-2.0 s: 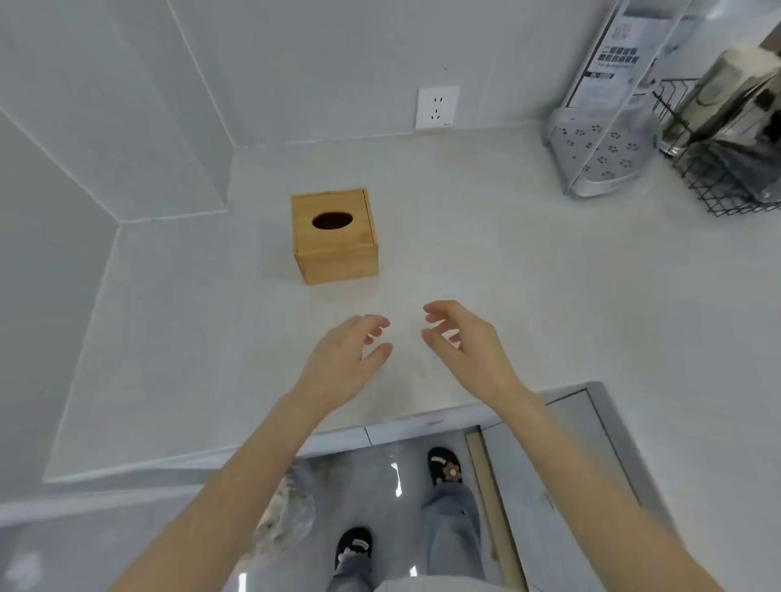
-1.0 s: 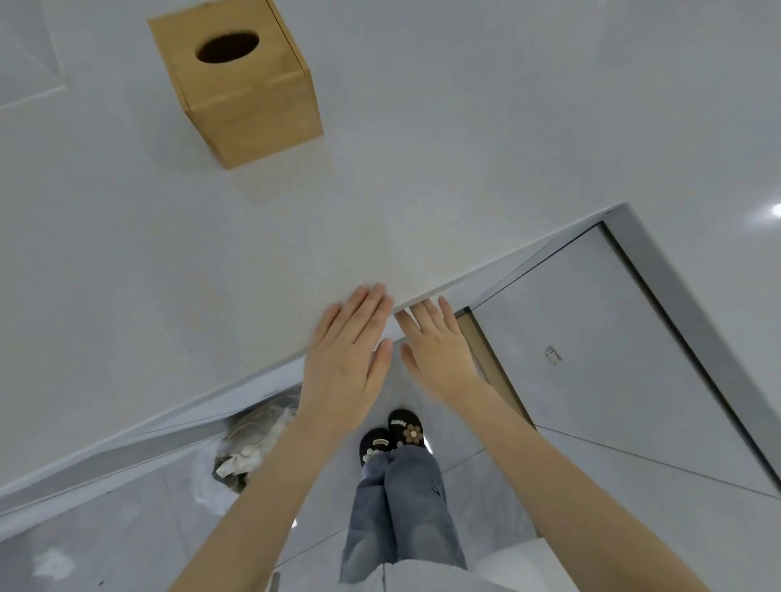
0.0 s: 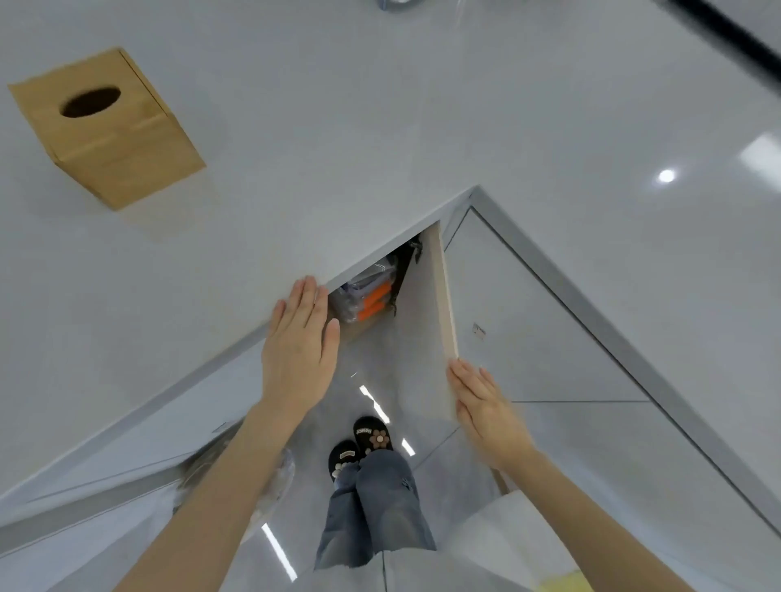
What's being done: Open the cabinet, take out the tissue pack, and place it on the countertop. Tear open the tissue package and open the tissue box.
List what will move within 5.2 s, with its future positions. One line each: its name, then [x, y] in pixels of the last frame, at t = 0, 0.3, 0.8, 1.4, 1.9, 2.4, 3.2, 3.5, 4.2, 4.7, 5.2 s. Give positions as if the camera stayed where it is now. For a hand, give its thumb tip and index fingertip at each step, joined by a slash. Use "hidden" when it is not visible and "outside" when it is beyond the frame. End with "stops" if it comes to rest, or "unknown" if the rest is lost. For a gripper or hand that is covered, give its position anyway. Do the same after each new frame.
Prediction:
grey cabinet door: [426, 327] [448, 322] [454, 315] [481, 310] [481, 310] [481, 310] [481, 310] [481, 310] [481, 310] hidden hidden
clear plastic tissue bag: [364, 276] [364, 276] [364, 276] [361, 281] [360, 283] [366, 276] [383, 307] [399, 318] [394, 238] [328, 115] [310, 138]
white tissue stack: hidden hidden hidden hidden hidden [365, 273] [395, 299] [425, 317] [439, 173] [358, 87] [337, 106]
white tissue stack: hidden hidden hidden hidden hidden hidden hidden [373, 301] [311, 223] [261, 117] [253, 138]
left hand: [331, 319]/[317, 282] [332, 319]/[316, 283] [322, 293]/[314, 267] [336, 259]/[325, 231] [347, 274]/[332, 236] [335, 286]/[331, 241] [348, 273]/[331, 229] [341, 282]/[332, 235] [307, 196]/[318, 198] [259, 100]/[234, 90] [241, 109]/[229, 105]
right hand: [461, 402]/[452, 380] [492, 385]/[488, 353] [502, 366]/[503, 341] [408, 292]/[403, 271] [363, 278]/[366, 254] [371, 275]/[391, 265] [400, 296]/[412, 284] [447, 312]/[436, 302] [446, 133]/[419, 148] [365, 66]/[351, 47] [337, 74]/[345, 71]

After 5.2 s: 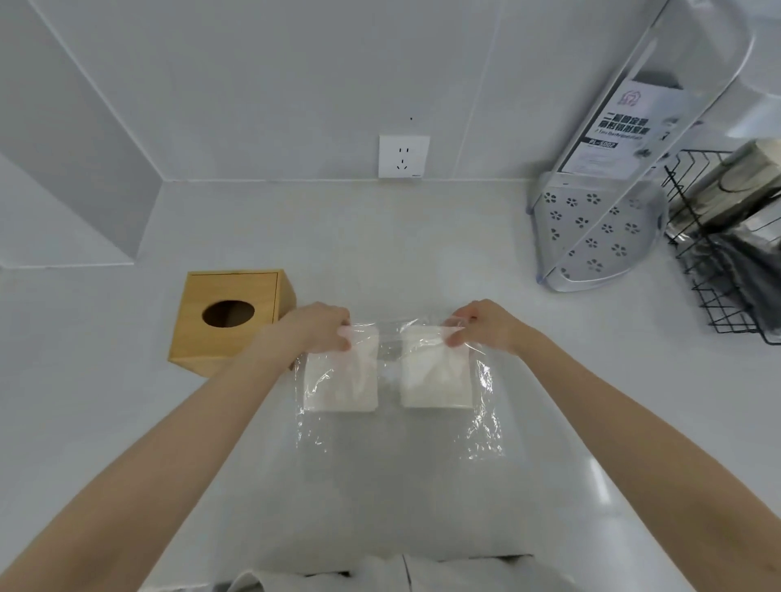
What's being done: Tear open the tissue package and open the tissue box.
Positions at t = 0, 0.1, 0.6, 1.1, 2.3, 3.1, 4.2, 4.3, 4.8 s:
clear plastic tissue bag: [393, 391] [392, 391] [383, 396] [383, 403] [387, 291] [384, 313] [436, 366] [444, 367] [403, 366]
white tissue stack: [437, 367] [435, 367] [430, 375] [430, 376] [433, 359] [431, 368] [495, 338] [497, 328] [436, 285]
white tissue stack: [342, 370] [340, 371] [343, 372] [341, 368] [339, 352] [338, 362] [453, 420] [479, 423] [503, 337]
left hand: [348, 340]/[346, 319] [347, 342]/[345, 321] [323, 409]/[340, 360] [272, 426]/[320, 379] [318, 230]/[323, 226] [371, 287]/[372, 264] [425, 450]/[426, 440] [446, 458]/[447, 440] [445, 386]/[449, 361]
right hand: [452, 345]/[463, 340] [450, 348]/[464, 341] [473, 352]/[459, 339] [476, 407]/[457, 385] [450, 240]/[446, 239] [421, 293]/[421, 271] [468, 345]/[484, 334] [465, 331]/[483, 322] [412, 315]/[423, 287]

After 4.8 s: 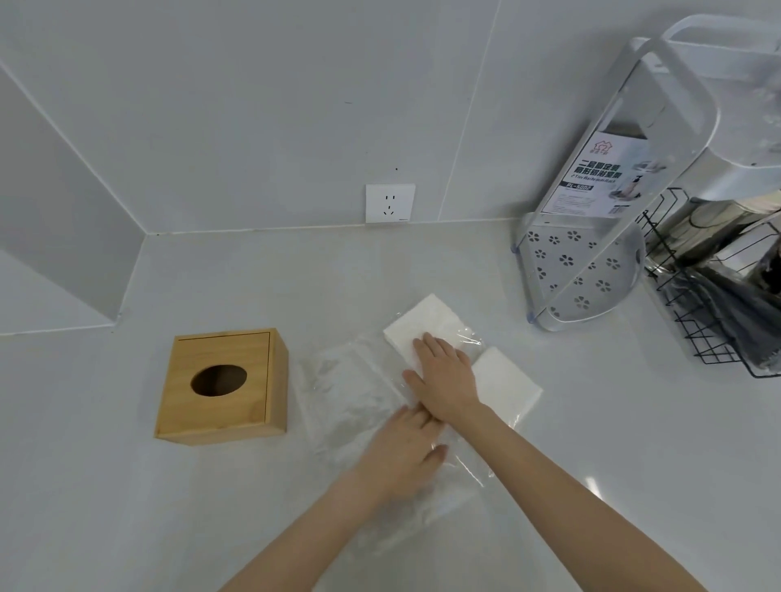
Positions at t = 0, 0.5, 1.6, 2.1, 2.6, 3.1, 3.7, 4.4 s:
clear plastic tissue bag: [403, 421] [412, 414] [390, 422] [384, 432] stops
white tissue stack: [430, 332] [421, 329] [338, 332] stops
white tissue stack: [503, 388] [485, 377] [417, 326] stops
wooden tissue box lid: [218, 381] [218, 381] [218, 381] [218, 381] [221, 380] [202, 349] [222, 315] [213, 313]
left hand: [448, 445]/[448, 413] [410, 349]/[409, 323] [343, 360]/[330, 331] [237, 390]/[215, 329] [192, 432]/[182, 359] [163, 369]/[174, 348] [173, 284]/[187, 315] [180, 317]/[158, 290]
right hand: [407, 365]/[417, 334] [476, 420]/[489, 390] [428, 356]/[434, 328] [272, 382]/[268, 345] [238, 410]/[280, 388] [203, 354]/[236, 348] [232, 267]/[262, 313] [277, 313]/[280, 302]

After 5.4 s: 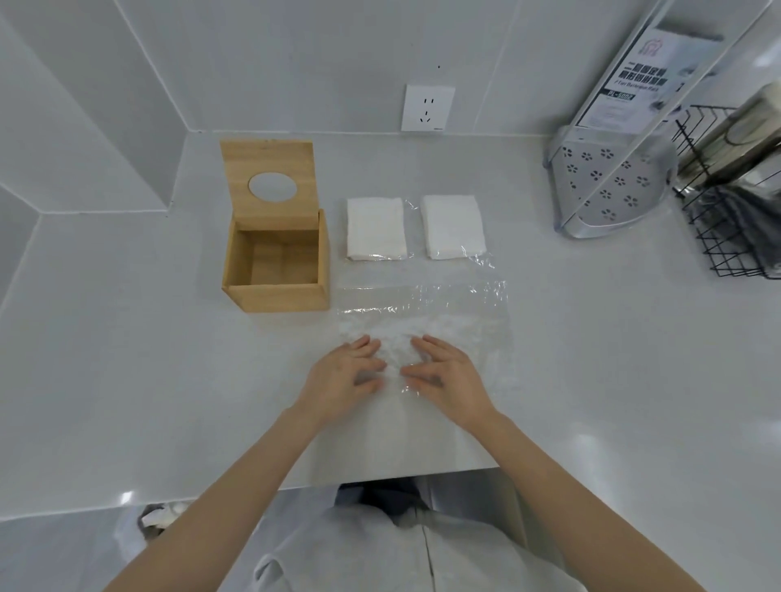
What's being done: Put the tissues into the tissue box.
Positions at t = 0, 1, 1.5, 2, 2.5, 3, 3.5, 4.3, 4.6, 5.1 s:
clear plastic tissue bag: [421, 305] [423, 303] [430, 304] [435, 312] [432, 303] [432, 308] [430, 303] [416, 309] [400, 288] [400, 288]
white tissue stack: [376, 228] [376, 228] [376, 228] [376, 228] [374, 236] [393, 286] [396, 327] [450, 423] [401, 358] [290, 267]
left hand: [383, 375]/[388, 356] [379, 346]/[363, 321] [353, 316]/[345, 311] [358, 302]/[361, 306] [358, 302]/[360, 306] [350, 307]/[354, 311] [359, 356]/[356, 352] [340, 345]/[326, 337] [351, 287]/[384, 319] [262, 251]/[271, 244]
right hand: [404, 381]/[400, 369] [405, 341]/[398, 307] [395, 325]/[394, 293] [403, 279]/[404, 254] [386, 253]/[401, 259] [407, 304]/[414, 294] [411, 340]/[411, 341] [467, 394]/[448, 394] [420, 332]/[397, 333] [323, 250]/[318, 253]

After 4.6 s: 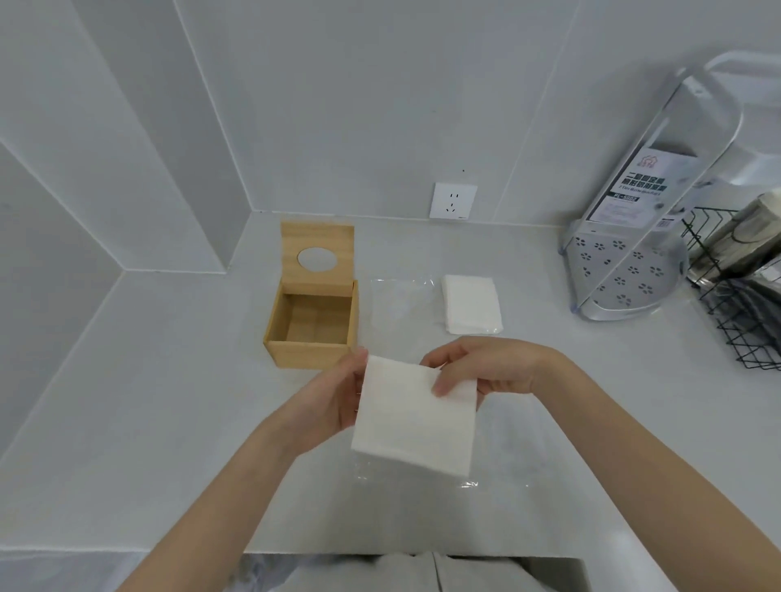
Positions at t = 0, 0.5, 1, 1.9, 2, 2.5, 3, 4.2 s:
clear plastic tissue bag: [427, 342] [427, 342] [427, 342] [427, 342] [427, 342] [427, 342] [427, 342] [434, 370]
white tissue stack: [416, 415] [321, 324] [304, 301] [315, 320] [314, 321] [311, 306] [316, 322] [313, 322]
left hand: [376, 346]/[403, 378] [301, 311]/[309, 306] [279, 286]/[282, 284] [291, 302]/[284, 311] [293, 303]/[281, 310] [284, 344]/[286, 333] [291, 327]/[293, 324] [432, 469]/[426, 405]
right hand: [435, 392]/[414, 391] [354, 314]/[349, 316] [340, 286]/[342, 287] [353, 335]/[353, 331] [349, 319]/[353, 326] [305, 329]/[334, 329] [314, 350]/[336, 327] [441, 417]/[447, 369]

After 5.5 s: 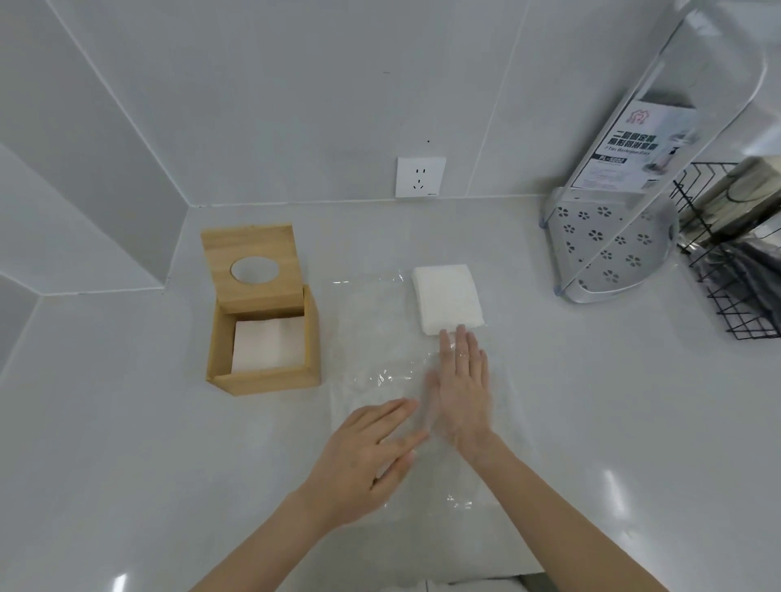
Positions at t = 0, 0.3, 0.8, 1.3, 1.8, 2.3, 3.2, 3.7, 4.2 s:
clear plastic tissue bag: [415, 385] [413, 380] [413, 372] [410, 374] [413, 379] [411, 388] [413, 382] [398, 374] [392, 346]
white tissue stack: [448, 298] [448, 298] [440, 298] [424, 319] [418, 329] [425, 338] [425, 456] [484, 516] [376, 440]
left hand: [414, 447]/[428, 430] [394, 345]/[358, 316] [382, 342]/[358, 319] [379, 347]/[355, 321] [376, 345]/[361, 325] [370, 344]/[361, 327] [371, 409]/[364, 383] [372, 409]/[366, 389] [347, 412]/[364, 406]
right hand: [434, 366]/[448, 337] [437, 314]/[448, 303] [422, 323]/[432, 304] [421, 315]/[454, 309] [412, 325]/[446, 322] [426, 329]/[430, 330] [425, 442]/[422, 440] [482, 495]/[464, 491] [362, 426]/[347, 418]

